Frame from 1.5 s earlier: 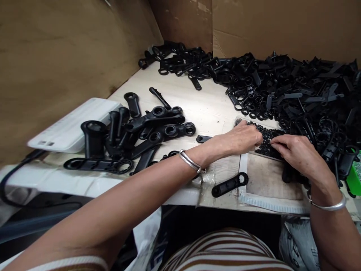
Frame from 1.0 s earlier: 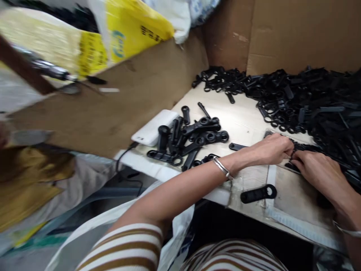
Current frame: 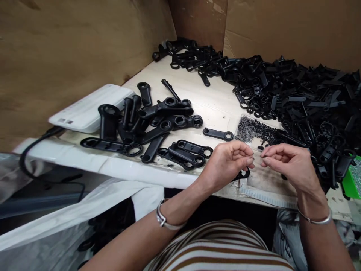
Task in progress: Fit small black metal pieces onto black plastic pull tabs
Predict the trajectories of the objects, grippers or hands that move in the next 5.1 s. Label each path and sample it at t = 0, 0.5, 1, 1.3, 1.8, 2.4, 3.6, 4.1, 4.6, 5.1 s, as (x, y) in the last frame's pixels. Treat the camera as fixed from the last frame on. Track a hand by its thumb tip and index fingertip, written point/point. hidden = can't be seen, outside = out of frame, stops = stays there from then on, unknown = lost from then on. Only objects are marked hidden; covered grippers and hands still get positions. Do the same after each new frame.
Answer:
small black metal piece: (261, 148) (256, 161) (254, 163) (255, 164) (259, 165) (256, 165) stops
left hand: (255, 161)/(252, 156) (256, 167)/(254, 159) (256, 167)/(254, 162) (256, 168)/(254, 161) (256, 169)/(252, 161) (258, 170)/(254, 162) (254, 169)/(253, 164) (254, 170)/(252, 165) (251, 169)/(254, 168) (229, 175)/(238, 167)
right hand: (262, 160)/(264, 158) (257, 163)/(256, 164) (254, 166)/(252, 165) (256, 168)/(256, 165) (260, 167)/(259, 162) (256, 171)/(259, 166) (257, 169)/(255, 169) (257, 170)/(254, 170) (257, 171)/(252, 169) (257, 170)/(255, 172)

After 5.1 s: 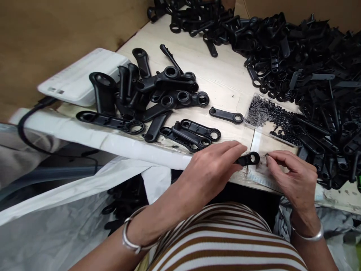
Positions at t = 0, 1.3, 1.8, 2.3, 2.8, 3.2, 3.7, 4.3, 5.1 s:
black plastic pull tab: (245, 160) (254, 156) (255, 154) (254, 155) (251, 158) (250, 158) (250, 159) (252, 156) (248, 160)
small black metal piece: (266, 154) hidden hidden hidden (258, 158) (255, 157) hidden hidden hidden
left hand: (238, 161)/(249, 153) (242, 155)/(250, 159) (248, 153)/(255, 160) (246, 157)/(252, 158) (246, 162)/(253, 152) (247, 163)/(253, 153) (247, 164)/(253, 154) (246, 163)/(255, 154) (247, 163)/(254, 151)
right hand: (269, 158)/(267, 159) (263, 163)/(259, 163) (262, 162)/(258, 165) (261, 162)/(257, 164) (262, 163)/(257, 163) (258, 164)/(255, 164) (257, 163)/(254, 166) (258, 161)/(257, 168) (267, 158)/(267, 153)

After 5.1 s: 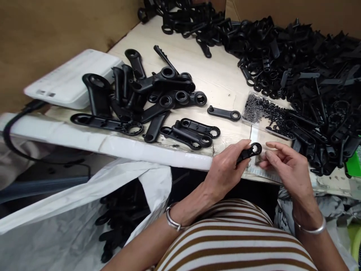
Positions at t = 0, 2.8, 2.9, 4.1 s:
black plastic pull tab: (224, 114) (230, 112) (229, 115) (249, 146)
left hand: (246, 156)/(252, 144) (217, 110)/(223, 117) (217, 110)/(224, 118) (261, 133)/(272, 140)

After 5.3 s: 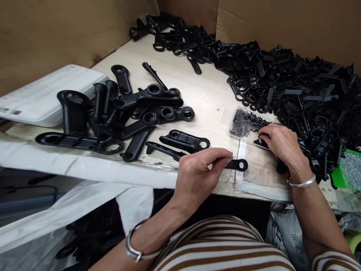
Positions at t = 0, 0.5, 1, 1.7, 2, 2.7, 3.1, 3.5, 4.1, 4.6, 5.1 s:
small black metal piece: hidden hidden (259, 153) (248, 164) (246, 163) (245, 164) (244, 165) (244, 165) (243, 162) (242, 158) (245, 158)
left hand: (227, 156)/(232, 158) (231, 158)/(233, 159) (244, 161)/(241, 161) (246, 162)/(237, 162) (246, 160)/(237, 160) (251, 167)/(241, 165) (247, 167)/(239, 167) (246, 169)/(240, 167) (245, 166)/(241, 164) (247, 163)/(241, 160) (248, 160)/(241, 159)
right hand: (263, 135)/(259, 136) (263, 133)/(258, 135) (259, 154)/(258, 152) (248, 167)/(249, 162) (248, 167)/(250, 162) (242, 169)/(248, 165) (243, 172)/(245, 167) (244, 169)/(245, 167) (246, 165)/(241, 165) (246, 158)/(241, 162) (245, 162)/(246, 158)

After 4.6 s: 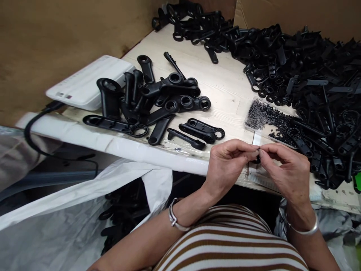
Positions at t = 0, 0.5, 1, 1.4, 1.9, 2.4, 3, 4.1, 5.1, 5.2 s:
small black metal piece: (259, 149) (262, 150) (266, 151) (267, 152) (264, 152) (264, 154) (263, 154) (263, 159) (261, 160) (262, 156)
left hand: (265, 154)/(258, 151) (267, 151)/(258, 149) (265, 153)/(259, 151) (266, 155)/(262, 153) (268, 155)/(263, 154) (266, 156)/(263, 155) (261, 158)/(263, 156) (259, 160)/(263, 160) (256, 161)/(263, 160) (256, 161)/(263, 159)
right hand: (263, 150)/(257, 154) (261, 154)/(262, 151) (266, 154)/(263, 153) (268, 155)/(266, 153) (265, 156)/(265, 153) (264, 157)/(263, 156) (264, 157)/(263, 158) (267, 163)/(262, 159) (264, 166)/(260, 166) (263, 168)/(258, 169)

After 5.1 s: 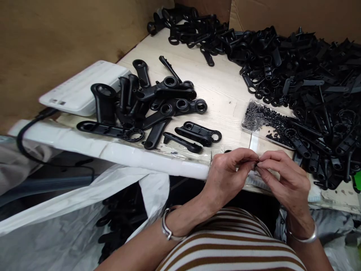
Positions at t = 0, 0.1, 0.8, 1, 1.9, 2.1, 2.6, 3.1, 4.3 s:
black plastic pull tab: (254, 162) (254, 162) (254, 162) (254, 162) (254, 162) (254, 162) (246, 160) stops
small black metal piece: (258, 162) (258, 157) (262, 161) (263, 164) (260, 163) (266, 162) (262, 164) (261, 162) hidden
left hand: (253, 163)/(259, 162) (253, 163)/(259, 160) (262, 168)/(260, 161) (262, 170)/(260, 161) (257, 165)/(260, 163) (251, 164)/(256, 160) (235, 163)/(239, 170) (233, 167)/(239, 173) (236, 170)/(242, 170)
right hand: (261, 168)/(256, 168) (260, 170)/(254, 171) (263, 167)/(266, 165) (262, 168)/(264, 166) (263, 167)/(259, 168) (269, 164)/(267, 168) (264, 167)/(261, 170) (264, 165)/(260, 166) (256, 164)/(255, 170)

